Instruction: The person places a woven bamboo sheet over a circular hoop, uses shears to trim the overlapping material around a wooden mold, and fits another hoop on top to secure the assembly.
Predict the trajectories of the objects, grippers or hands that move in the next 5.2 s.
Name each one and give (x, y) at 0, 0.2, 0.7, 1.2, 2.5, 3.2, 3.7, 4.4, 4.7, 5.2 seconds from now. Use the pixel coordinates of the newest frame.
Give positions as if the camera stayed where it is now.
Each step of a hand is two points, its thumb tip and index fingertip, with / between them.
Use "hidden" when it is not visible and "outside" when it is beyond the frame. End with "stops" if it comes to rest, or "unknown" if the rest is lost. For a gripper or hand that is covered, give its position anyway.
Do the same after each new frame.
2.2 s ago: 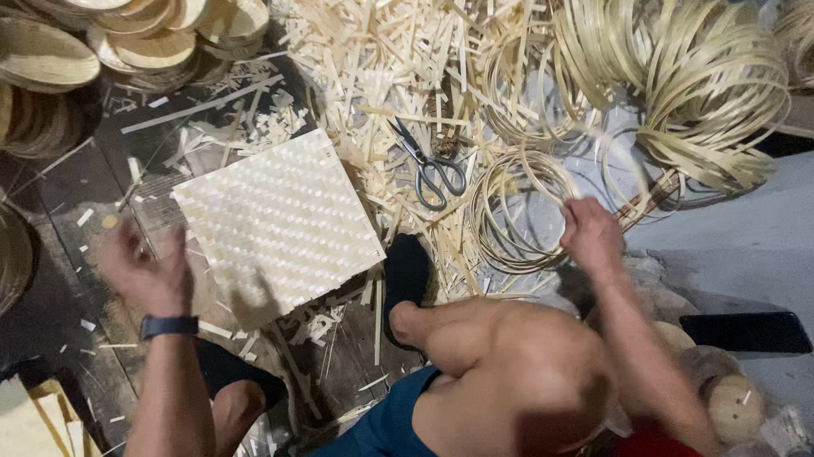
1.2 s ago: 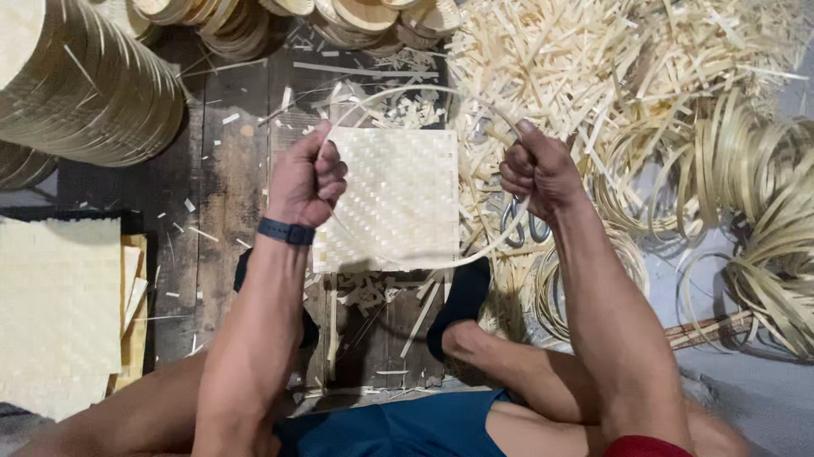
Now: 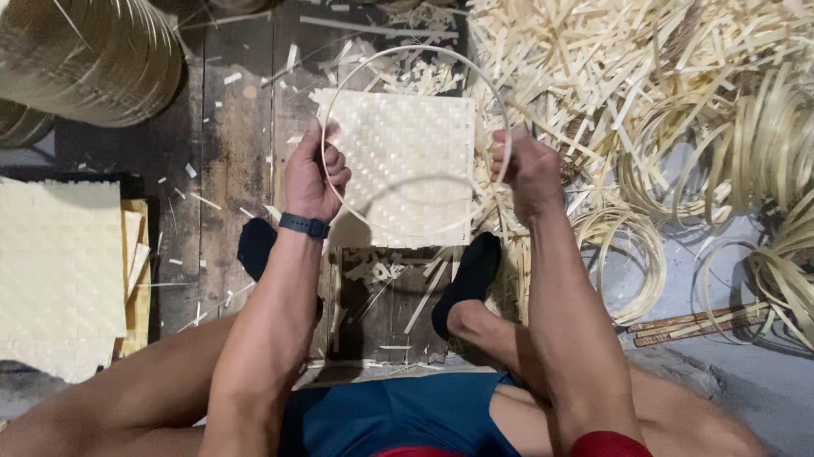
thin bamboo hoop: (416, 142) (404, 159) (392, 175) (394, 175) (406, 179) (398, 184) (397, 189) (393, 182) (388, 182) (406, 185)
woven bamboo sheet: (401, 168) (401, 168) (401, 168) (401, 168) (410, 172) (398, 185) (397, 190) (393, 181) (388, 181) (408, 179)
left hand: (314, 124)/(331, 140) (331, 151)/(326, 139) (326, 180)/(317, 165) (329, 181)/(321, 172) (395, 121)/(395, 118) (395, 114)/(385, 130) (347, 123)/(343, 141) (314, 166)/(310, 173) (315, 159)/(321, 161) (339, 155)/(343, 160)
right hand: (514, 138)/(505, 140) (474, 161)/(480, 151) (457, 174)/(462, 164) (457, 173)/(464, 169) (367, 246)/(371, 204) (423, 118)/(421, 122) (448, 143)/(445, 160) (493, 196)/(494, 186) (449, 185)/(452, 190) (475, 189)/(462, 204)

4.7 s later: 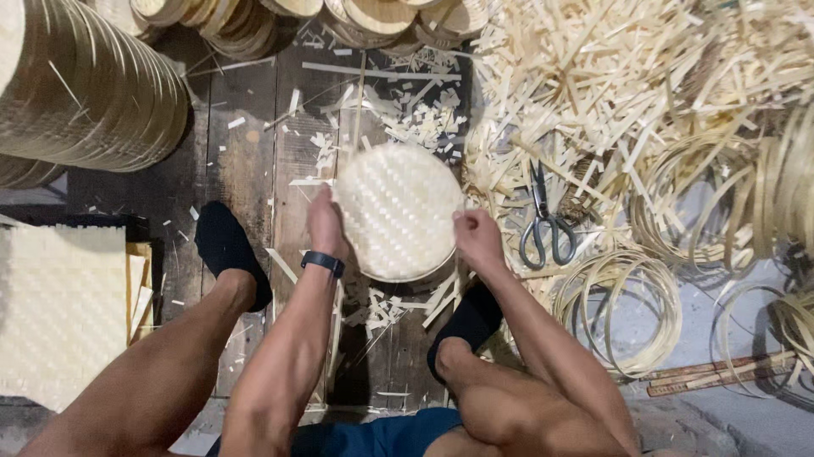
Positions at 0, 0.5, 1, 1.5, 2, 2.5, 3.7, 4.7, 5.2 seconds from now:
thin bamboo hoop: (398, 212) (416, 215) (407, 222) (411, 216) (409, 217) (415, 219) (422, 226) (414, 234) (413, 232)
woven bamboo sheet: (398, 211) (419, 209) (410, 217) (414, 214) (413, 215) (416, 218) (419, 225) (412, 232) (411, 229)
round wooden mold: hidden (417, 214) (411, 218) (414, 213) (413, 214) (418, 217) (424, 224) (416, 233) (415, 231)
dark metal shears: (543, 218) (543, 218) (543, 214) (542, 225) (502, 237) (483, 208) (506, 208) (502, 215) (493, 209)
left hand: (326, 190)/(333, 191) (349, 188)/(354, 191) (448, 238)/(389, 181) (441, 248)/(402, 178) (447, 239)/(394, 179) (442, 245)/(401, 179) (448, 266)/(444, 241) (459, 234)/(412, 197) (455, 243)/(417, 197)
right hand: (459, 218)/(463, 222) (487, 221)/(473, 234) (516, 254)/(545, 237) (537, 271)/(555, 252) (497, 254)/(518, 243) (492, 227)/(511, 217) (517, 230)/(531, 227) (507, 221)/(516, 217) (505, 229)/(519, 220)

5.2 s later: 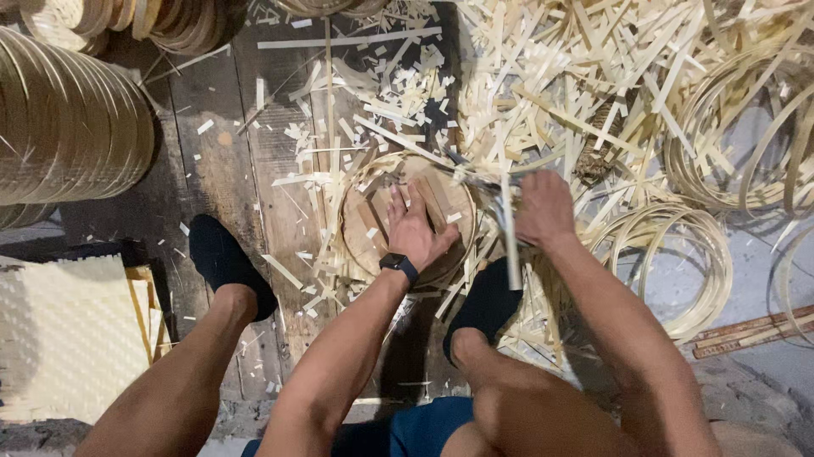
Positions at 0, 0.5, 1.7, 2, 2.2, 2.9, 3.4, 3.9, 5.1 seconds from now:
dark metal shears: (493, 184) (473, 180) (497, 192) (483, 188) (492, 189) (463, 178) (484, 203) (471, 182) (504, 186)
left hand: (455, 227)/(408, 182) (446, 245)/(418, 187) (435, 243)/(441, 216) (427, 252)/(441, 226) (431, 263)/(438, 242) (435, 192)/(373, 190) (450, 209)/(390, 187) (452, 220)/(397, 188) (448, 236)/(427, 196)
right hand: (511, 203)/(527, 190) (488, 197)/(510, 176) (510, 205)/(526, 202) (492, 187)/(506, 184) (508, 198)/(527, 190) (485, 186)/(502, 178) (501, 210)/(520, 196) (497, 193)/(510, 187) (520, 188)/(530, 192)

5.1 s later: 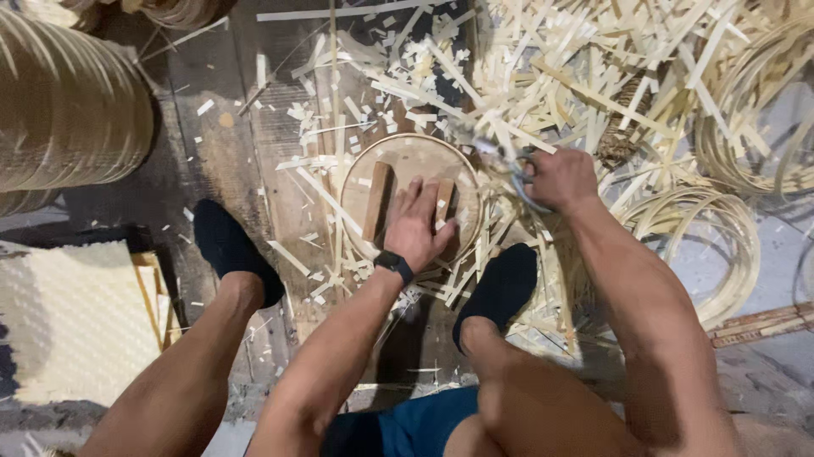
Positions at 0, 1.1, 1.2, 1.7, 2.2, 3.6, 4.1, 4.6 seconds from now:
thin bamboo hoop: (411, 201) (422, 207) (420, 208) (424, 216) (421, 216) (431, 150) (454, 146) (483, 170)
woven bamboo sheet: hidden hidden hidden hidden hidden hidden (450, 140) (482, 165)
round wooden mold: (411, 201) (425, 209) (422, 210) (425, 217) (421, 216) (438, 165) (456, 167) (487, 196)
dark metal shears: (511, 168) (553, 157) (552, 158) (548, 163) stops
left hand: (452, 221)/(432, 178) (409, 150)/(397, 153) (418, 139)/(408, 125) (432, 146)/(421, 141) (358, 205)/(353, 204) (378, 206)/(366, 174) (406, 182)/(403, 146) (446, 219)/(446, 177)
right hand: (529, 171)/(539, 174) (546, 184)/(581, 177) (549, 194)/(583, 173) (486, 197)/(493, 200) (485, 220)/(487, 221) (424, 188)/(422, 174) (438, 191)/(431, 172) (475, 216)/(463, 184)

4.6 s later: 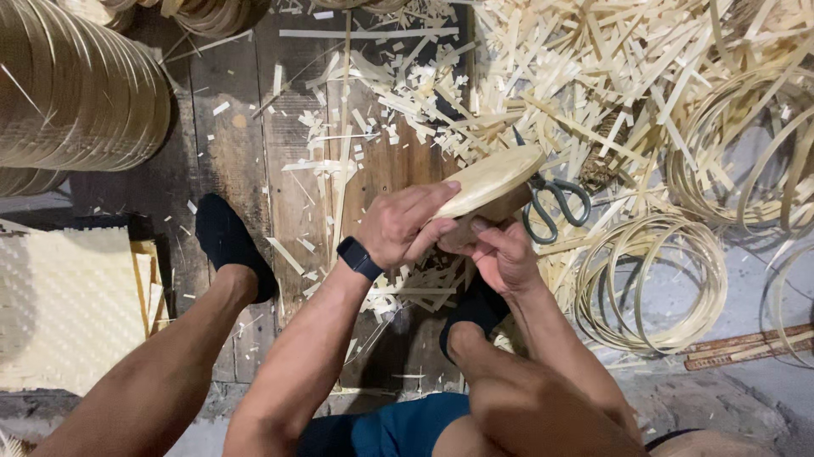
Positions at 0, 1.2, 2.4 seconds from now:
thin bamboo hoop: (487, 183) (366, 174) (409, 181)
woven bamboo sheet: (487, 178) (367, 174) (409, 181)
round wooden mold: (490, 207) (449, 188) hidden
left hand: (453, 223)/(455, 186) (281, 124)/(291, 136) (444, 261)/(454, 230)
right hand: (478, 225)/(466, 196) (481, 220)/(460, 209) (481, 250)/(478, 244)

